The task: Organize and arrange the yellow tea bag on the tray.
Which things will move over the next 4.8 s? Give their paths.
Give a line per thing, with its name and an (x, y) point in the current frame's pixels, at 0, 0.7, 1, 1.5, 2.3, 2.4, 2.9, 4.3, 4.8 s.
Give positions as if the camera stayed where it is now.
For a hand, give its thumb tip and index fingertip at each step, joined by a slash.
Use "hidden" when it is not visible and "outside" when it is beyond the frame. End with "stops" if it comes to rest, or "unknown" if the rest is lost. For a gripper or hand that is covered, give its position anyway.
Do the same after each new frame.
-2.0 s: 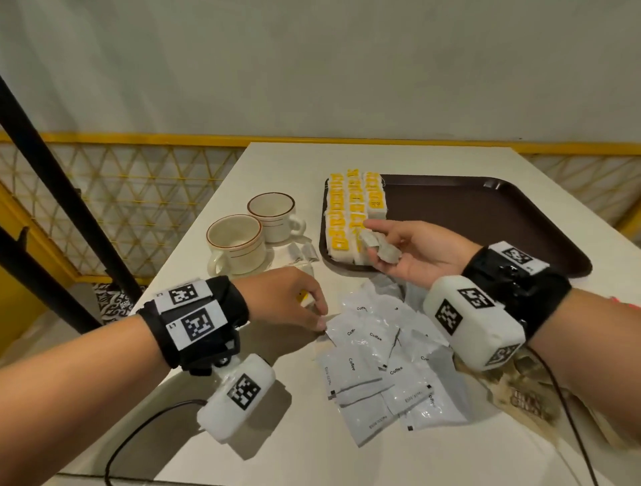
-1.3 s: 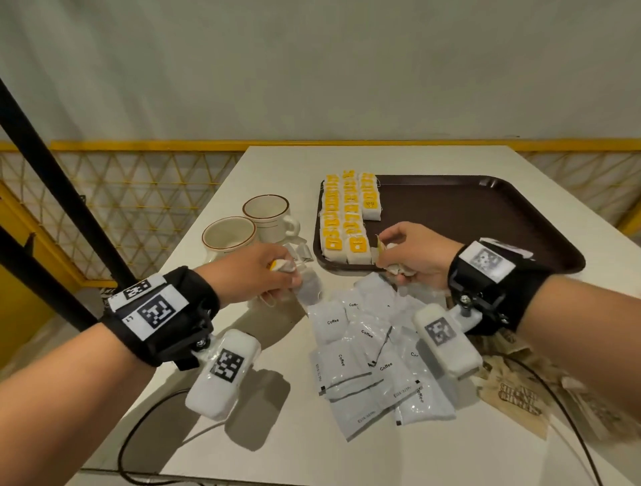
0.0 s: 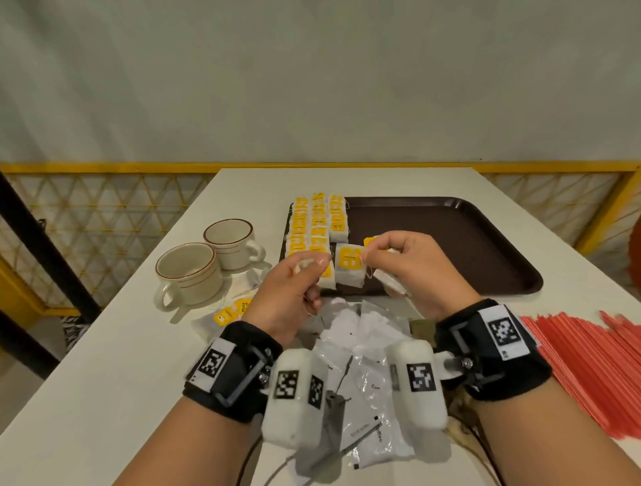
yellow-tagged tea bag: (306, 266) (282, 262) (279, 259) (282, 260) (302, 266) (309, 271) (290, 264) (306, 268) (281, 263)
yellow-tagged tea bag: (350, 264) (358, 260) (347, 269) (338, 300) (334, 281) (336, 292) (320, 272) (336, 282) (315, 271)
yellow-tagged tea bag: (391, 283) (383, 293) (384, 293) (376, 312) (373, 281) (372, 278) (352, 324) (352, 324) (349, 313)
left hand: (327, 260)/(330, 260) (307, 256)/(310, 259) (306, 254)/(309, 250) (313, 257)/(310, 242) (326, 267)/(330, 264) (320, 273)/(338, 273) (313, 265)/(318, 247) (336, 267)/(332, 255) (309, 258)/(301, 246)
right hand: (358, 256)/(361, 258) (355, 263)/(360, 241) (352, 260)/(342, 253) (337, 292)/(327, 278) (353, 244)/(348, 249) (363, 246)/(349, 244) (363, 255)/(359, 234) (343, 275)/(343, 240) (343, 301)/(334, 286)

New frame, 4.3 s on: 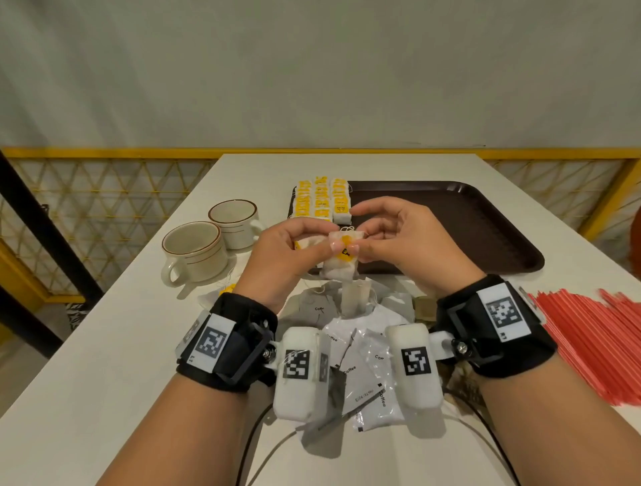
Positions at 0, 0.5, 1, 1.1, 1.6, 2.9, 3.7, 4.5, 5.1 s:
yellow-tagged tea bag: (311, 241) (287, 239) (291, 239) (293, 239) (303, 251) (304, 235) hidden hidden hidden
yellow-tagged tea bag: (342, 256) (320, 247) (321, 242) (319, 240) hidden hidden hidden (348, 198) (346, 223)
yellow-tagged tea bag: (355, 296) (354, 286) (336, 257) (335, 255) (339, 250) (359, 233) (339, 257) (354, 224) (351, 249)
left hand: (341, 240)/(337, 229) (314, 235)/(306, 222) (318, 236)/(312, 223) (320, 236)/(317, 225) (307, 220)/(324, 220) (300, 237)/(304, 215) (325, 239)/(315, 210) (344, 197)/(347, 195) (341, 208)/(338, 209)
right hand: (348, 249)/(348, 214) (348, 275)/(338, 261) (341, 248)/(334, 245) (340, 251)/(333, 239) (344, 243)/(345, 235) (359, 224)/(358, 211) (341, 247)/(338, 239) (355, 215)/(357, 211) (374, 224)/(370, 217)

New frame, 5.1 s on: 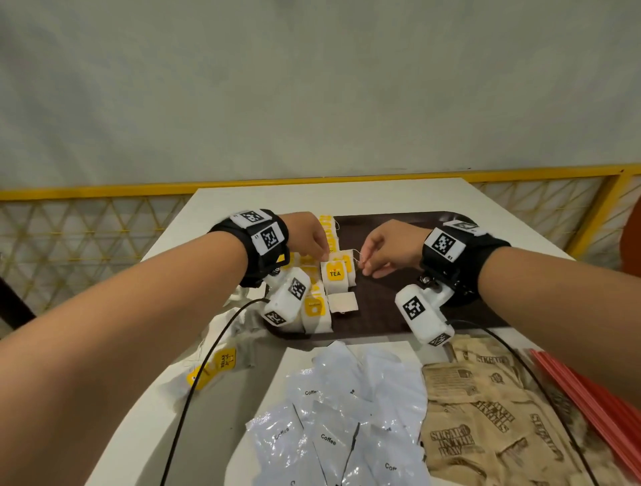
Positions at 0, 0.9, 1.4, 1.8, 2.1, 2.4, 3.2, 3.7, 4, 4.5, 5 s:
yellow-tagged tea bag: (343, 303) (343, 303) (343, 303) (343, 303) (343, 303) (343, 303) (343, 303) (343, 303) (343, 303) (337, 292) (336, 289)
left hand: (328, 255)/(325, 255) (326, 246)/(320, 246) (324, 245)/(315, 244) (326, 248)/(313, 244) (327, 246)/(317, 244) (328, 246)/(318, 242) (329, 251)/(322, 248) (330, 263)/(317, 259) (334, 264)/(322, 256) (326, 260)/(315, 254) (337, 271)/(321, 269)
right hand: (367, 271)/(362, 264) (356, 284)/(342, 276) (354, 284)/(342, 279) (355, 285)/(342, 281) (356, 287)/(345, 280) (357, 287)/(344, 282) (349, 269)/(340, 262) (341, 281)/(347, 274) (349, 281)/(346, 269) (340, 297)/(345, 287) (345, 285)/(348, 283)

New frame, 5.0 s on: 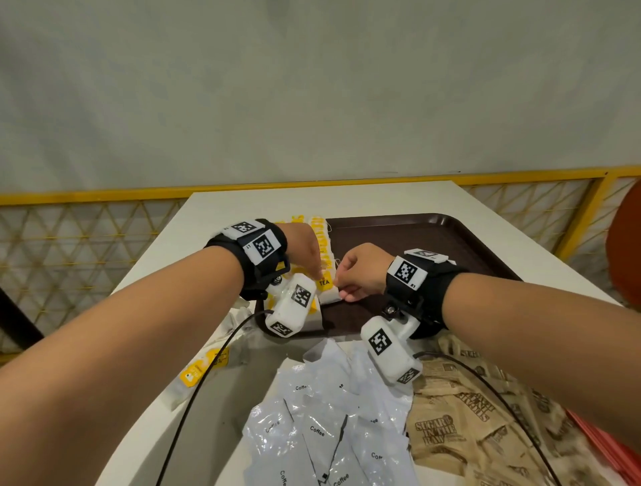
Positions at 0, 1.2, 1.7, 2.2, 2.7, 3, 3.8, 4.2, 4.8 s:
yellow-tagged tea bag: (188, 378) (188, 378) (188, 378) (188, 378) (188, 378) (188, 378) (188, 378) (188, 378) (179, 389)
left hand: (328, 271)/(313, 269) (310, 251)/(303, 248) unknown
right hand: (337, 285)/(339, 282) (347, 265)/(336, 261) (335, 276)/(327, 271) (340, 278)/(325, 271) (339, 281)/(328, 268) (341, 277)/(330, 266) (335, 281)/(335, 269) (331, 303)/(331, 290) (285, 295)/(280, 289)

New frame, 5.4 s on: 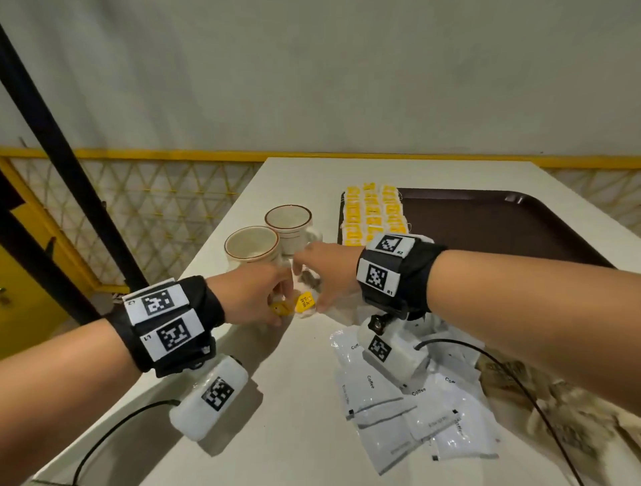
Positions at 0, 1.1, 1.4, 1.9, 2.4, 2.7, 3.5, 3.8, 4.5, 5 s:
yellow-tagged tea bag: (280, 308) (382, 254) (392, 261) (417, 248) (425, 257) (427, 258) (419, 246) (424, 242) (430, 254) (408, 252)
yellow-tagged tea bag: (306, 302) (438, 247) (436, 256) (454, 256) (460, 240) (460, 240) (462, 249) (464, 250) (481, 246) (460, 266)
left hand: (281, 321)/(289, 297) (376, 222)/(388, 230) (389, 256)/(396, 232) (413, 241)/(415, 244) (412, 238)/(425, 236) (392, 222)/(417, 229) (408, 237)/(414, 233) (424, 241)/(425, 238) (415, 240)/(422, 242) (402, 237)/(406, 234)
right hand: (309, 308)/(295, 273) (412, 243)/(411, 245) (407, 262)/(406, 253) (428, 249)/(435, 250) (432, 245)/(443, 240) (432, 248)/(444, 239) (424, 248)/(423, 246) (423, 248)/(424, 246) (432, 242)/(441, 237) (453, 222)/(433, 235)

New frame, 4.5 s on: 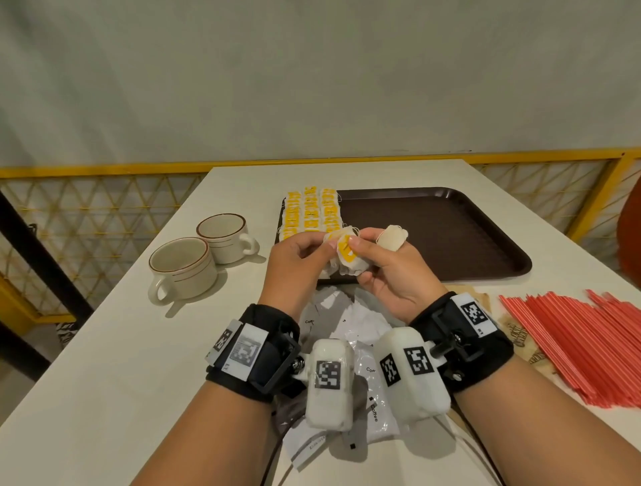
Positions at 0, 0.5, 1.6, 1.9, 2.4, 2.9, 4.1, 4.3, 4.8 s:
yellow-tagged tea bag: (348, 251) (328, 250) (354, 245) (347, 258) (347, 259) (347, 262) hidden hidden hidden
yellow-tagged tea bag: (392, 238) (377, 259) hidden hidden hidden hidden (346, 258) stops
left hand: (333, 239)/(340, 239) (322, 237)/(325, 233) (342, 237)/(343, 234) (339, 241)/(338, 240) (337, 234)/(334, 236) (329, 232)/(326, 235) (336, 249)/(326, 249) (332, 246)/(328, 248) (329, 242)/(322, 247)
right hand: (349, 239)/(357, 234) (367, 219)/(353, 233) (356, 239)/(354, 231) (343, 259)/(342, 251) (350, 243)/(346, 232) (344, 239)/(346, 235) (348, 269)/(350, 249) (345, 270)/(351, 249) (346, 266)/(357, 248)

